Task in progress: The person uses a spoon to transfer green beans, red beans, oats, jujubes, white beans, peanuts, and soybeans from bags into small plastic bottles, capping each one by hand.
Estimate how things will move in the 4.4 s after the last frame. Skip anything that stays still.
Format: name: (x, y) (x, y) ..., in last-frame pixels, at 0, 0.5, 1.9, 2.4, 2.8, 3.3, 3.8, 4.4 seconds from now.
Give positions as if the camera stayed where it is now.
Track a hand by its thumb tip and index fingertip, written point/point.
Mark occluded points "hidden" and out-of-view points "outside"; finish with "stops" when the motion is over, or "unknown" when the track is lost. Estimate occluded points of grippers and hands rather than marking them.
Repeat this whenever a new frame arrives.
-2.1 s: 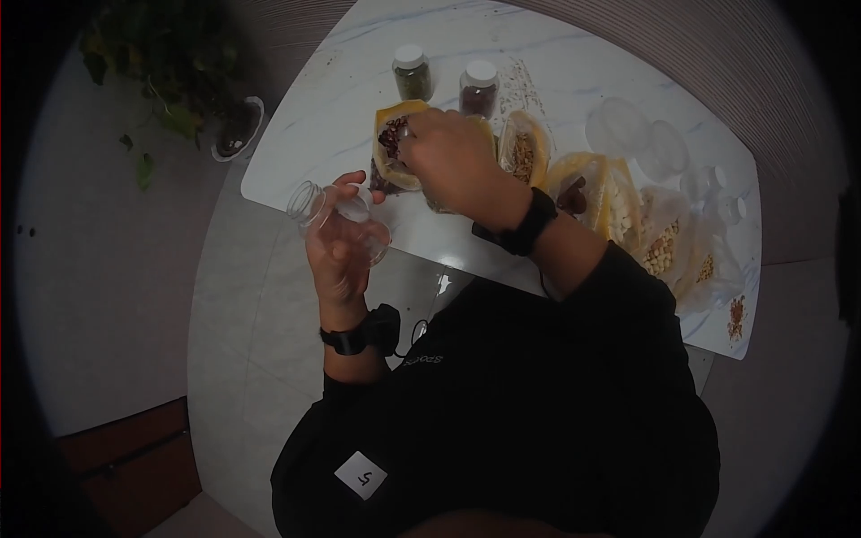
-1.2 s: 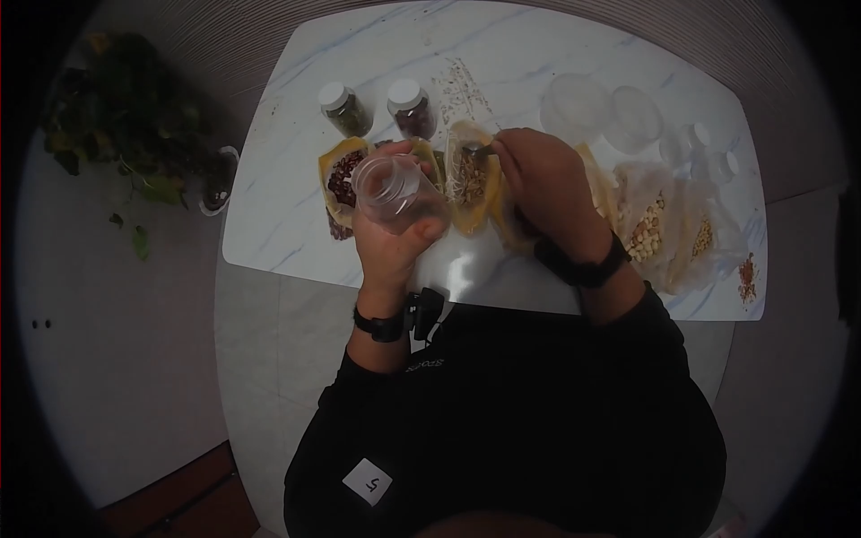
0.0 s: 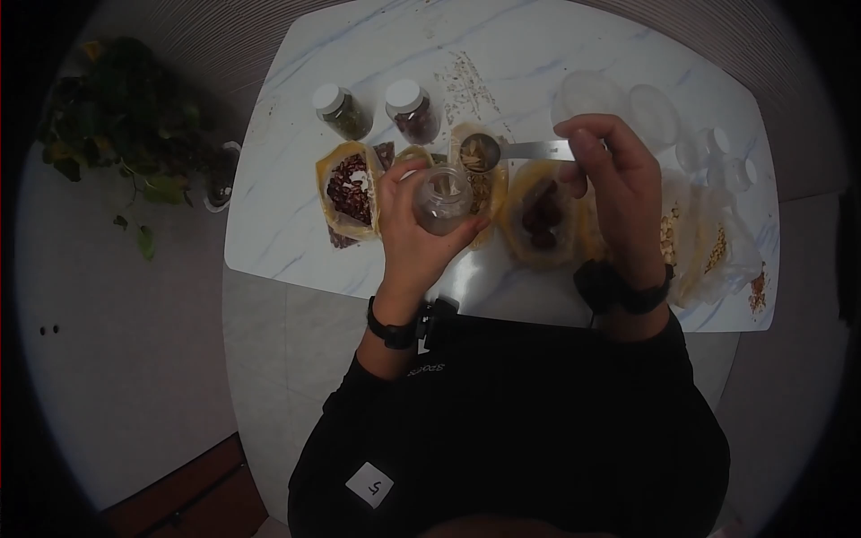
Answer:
clear plastic bottle: (443, 200) hidden (432, 199) (444, 201) (433, 201) (419, 203) (420, 202) (428, 199)
metal measuring spoon: (522, 151) (489, 188) (515, 166) (512, 158) (512, 159) (477, 209) (489, 179) (526, 164)
right hand: (577, 133)/(558, 130) (524, 206)/(523, 181) (535, 147)/(524, 151) (571, 147)/(546, 138) (550, 169)/(530, 161) (491, 209)/(485, 201) (504, 189)/(498, 178) (557, 143)/(538, 147)

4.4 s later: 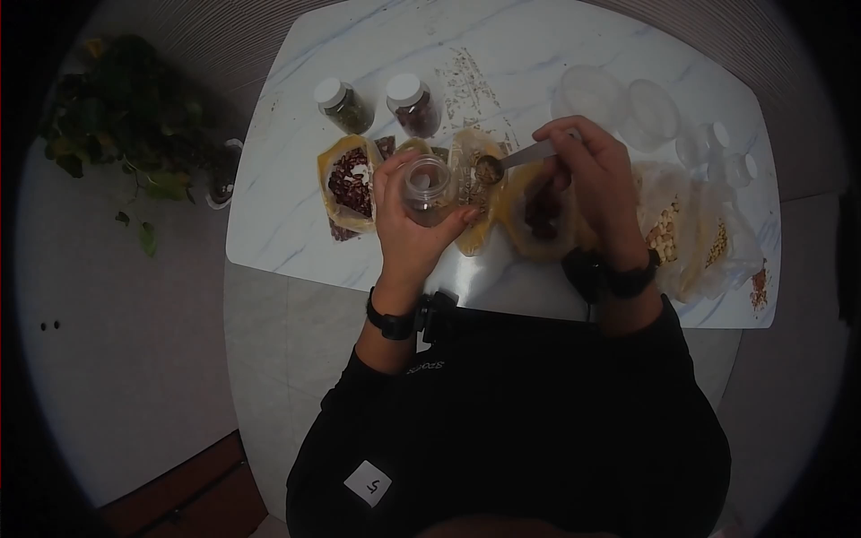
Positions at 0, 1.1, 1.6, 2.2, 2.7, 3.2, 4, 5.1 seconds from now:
metal measuring spoon: (525, 155) (492, 174) (508, 177) (488, 160) (505, 154) (488, 176) (519, 151) (492, 182)
right hand: (555, 133)/(536, 138) (511, 174)/(504, 165) (528, 155)/(517, 161) (546, 166)/(525, 149) (526, 162)/(516, 148) (508, 184)/(502, 172) (556, 134)/(539, 133) (506, 173)/(504, 167)

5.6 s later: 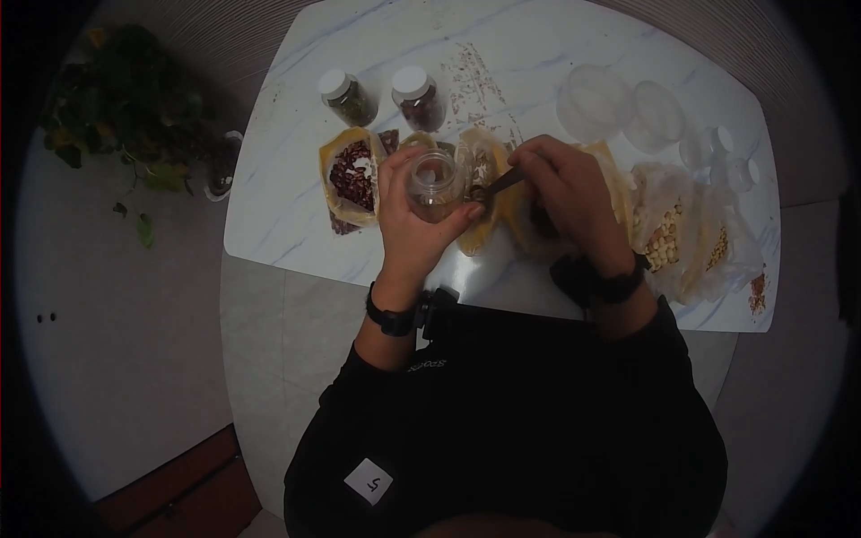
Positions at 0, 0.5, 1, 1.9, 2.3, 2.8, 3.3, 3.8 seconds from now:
metal measuring spoon: (506, 180) (524, 146) (507, 153) (504, 188) (528, 145) (491, 165) (495, 180) (498, 200)
right hand: (526, 157)/(517, 165) (589, 135)/(561, 131) (549, 169)/(539, 153) (521, 166)/(513, 175) (578, 126)/(556, 127) (535, 184)/(525, 167) (521, 191)/(510, 181) (510, 181)/(506, 184)

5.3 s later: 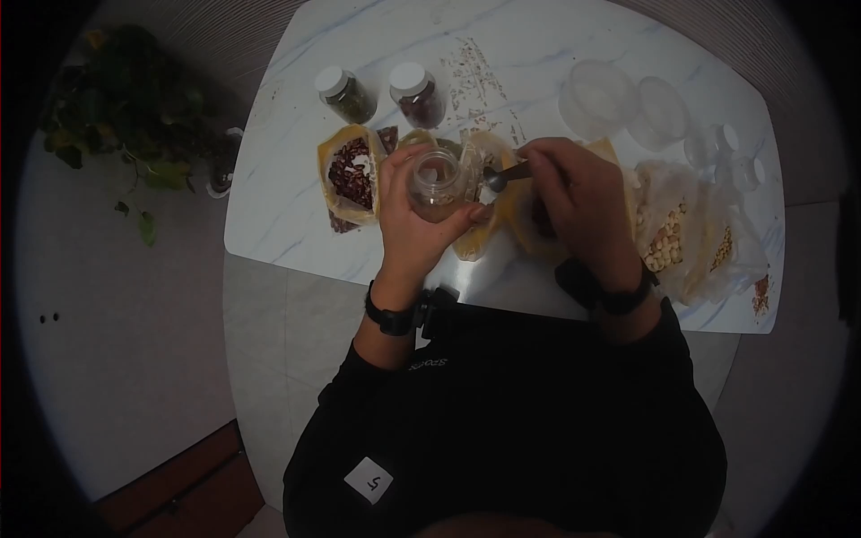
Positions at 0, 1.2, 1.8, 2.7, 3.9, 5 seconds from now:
metal measuring spoon: (517, 171) (532, 137) (517, 166) (506, 193) (526, 153) (509, 191)
right hand: (537, 157)/(528, 151) (605, 131)/(577, 122) (541, 164)/(534, 152) (530, 160)/(520, 175) (559, 155)/(549, 143) (536, 159)/(528, 172)

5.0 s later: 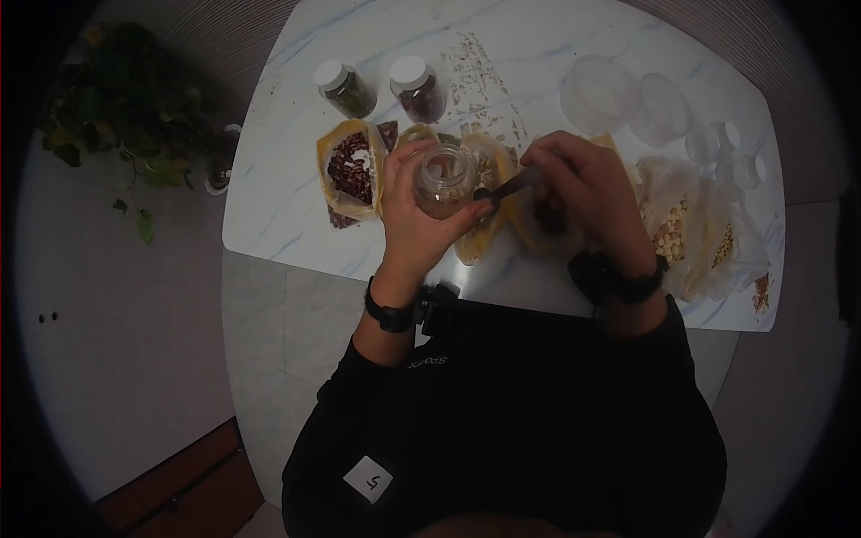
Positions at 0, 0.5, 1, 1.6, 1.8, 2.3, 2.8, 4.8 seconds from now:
metal measuring spoon: (511, 186) (501, 190) (503, 209) (506, 197) (504, 203) (507, 187) (508, 196) (528, 130)
right hand: (539, 153)/(530, 167) (515, 186)/(511, 176) (525, 222)/(519, 210) (543, 207)/(525, 197) (538, 207)/(520, 199) (538, 194)/(526, 184) (523, 205)/(512, 186) (592, 129)/(575, 110)

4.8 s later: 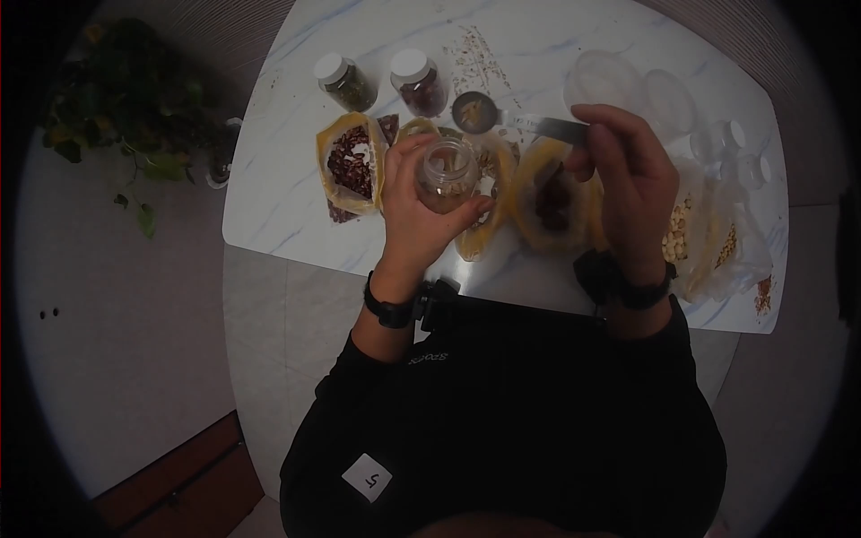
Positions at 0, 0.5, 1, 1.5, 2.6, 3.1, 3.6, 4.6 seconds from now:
clear plastic bottle: (447, 176) (445, 178) (445, 177) (444, 176) (445, 176) (445, 200) (477, 238) (472, 211)
metal measuring spoon: (530, 124) (494, 158) (527, 136) (505, 168) (475, 249) stops
white bottle cap: hidden hidden hidden hidden hidden (431, 157) (446, 167) (485, 195)
left hand: (488, 203)/(443, 149) (487, 202)/(435, 141) (486, 203)/(438, 146) (487, 203)/(443, 150) (487, 201)/(441, 146) (494, 234)/(451, 161) (496, 293)/(501, 193) (508, 247)/(482, 167)
right hand: (596, 124)/(578, 105) (556, 180)/(536, 154) (576, 149)/(570, 123) (525, 168)/(518, 152) (505, 238)/(507, 220) (519, 182)/(504, 158) (501, 199)/(473, 177) (496, 230)/(495, 197)

